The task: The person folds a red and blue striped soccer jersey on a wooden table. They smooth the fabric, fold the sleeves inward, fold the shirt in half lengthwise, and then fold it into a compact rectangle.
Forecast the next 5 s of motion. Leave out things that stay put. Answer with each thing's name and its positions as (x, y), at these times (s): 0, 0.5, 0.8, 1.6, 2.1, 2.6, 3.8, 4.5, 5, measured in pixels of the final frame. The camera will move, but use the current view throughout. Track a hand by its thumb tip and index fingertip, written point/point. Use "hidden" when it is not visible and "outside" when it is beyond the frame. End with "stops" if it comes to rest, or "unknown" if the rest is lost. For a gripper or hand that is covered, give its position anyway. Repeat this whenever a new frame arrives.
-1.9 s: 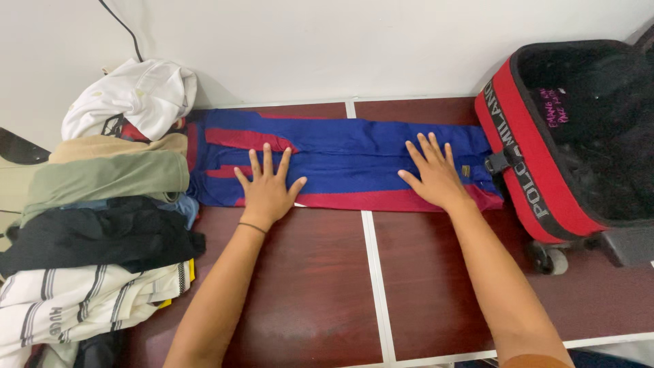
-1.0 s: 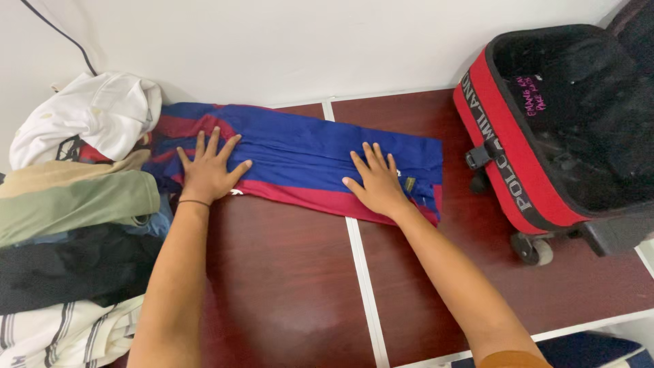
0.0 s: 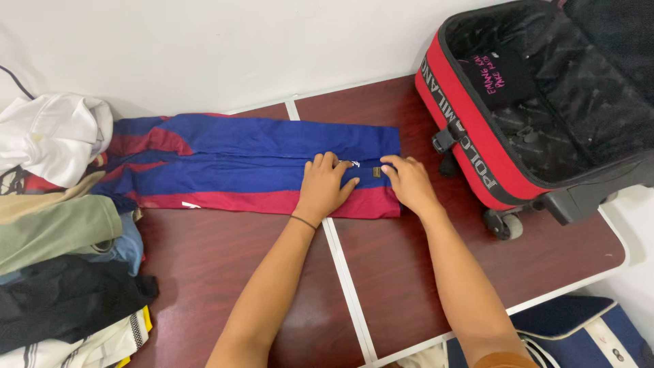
red and blue striped soccer jersey: (255, 166) (252, 169) (251, 168) (253, 169) (261, 169) (252, 174) (238, 173) (258, 195) (249, 197)
left hand: (356, 181)/(351, 165) (355, 184)/(343, 182) (360, 203)/(346, 195) (386, 219)/(379, 210) (378, 209)/(374, 208) (342, 206)/(336, 202) (232, 197)/(213, 184) (232, 200)/(224, 190) (208, 195)/(194, 181)
right hand: (384, 167)/(383, 160) (382, 170)/(390, 167) (382, 148)/(385, 135) (378, 147)/(384, 134) (395, 140)/(397, 131) (372, 109)/(367, 101) (283, 142)/(280, 124) (307, 193)/(319, 164) (267, 153)/(268, 131)

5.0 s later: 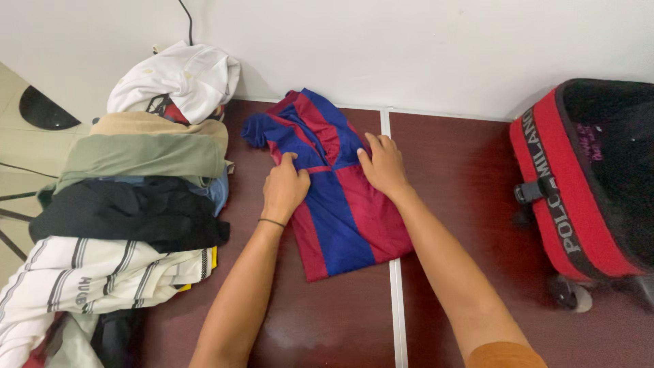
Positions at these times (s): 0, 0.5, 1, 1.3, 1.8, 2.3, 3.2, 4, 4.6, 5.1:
red and blue striped soccer jersey: (332, 184) (329, 185) (352, 211) (352, 211) (349, 209) (351, 198) (352, 198) (352, 197) (350, 174) (350, 174)
left hand: (301, 171)/(292, 155) (300, 161)/(290, 155) (320, 185)/(317, 173) (306, 138)/(287, 142) (308, 112)/(309, 98) (318, 142)/(310, 131) (318, 193)/(311, 174) (328, 175)/(314, 169) (327, 149)/(305, 132) (308, 166)/(300, 167)
right hand: (361, 151)/(367, 133) (357, 147)/(362, 139) (382, 181)/(396, 170) (378, 140)/(392, 134) (385, 124)/(390, 120) (384, 140)/(386, 134) (379, 196)/(384, 178) (377, 163)/(394, 161) (380, 134)/(395, 130) (398, 166)/(403, 165)

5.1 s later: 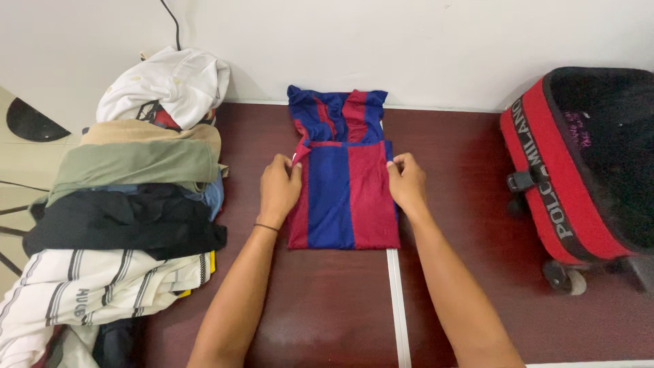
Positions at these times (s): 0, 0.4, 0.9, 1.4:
left hand: (299, 164)/(290, 166) (303, 162)/(291, 170) (312, 160)/(309, 167) (302, 157)/(302, 160)
right hand: (390, 161)/(395, 159) (381, 163)/(383, 163) (377, 155)/(371, 153) (386, 153)/(377, 155)

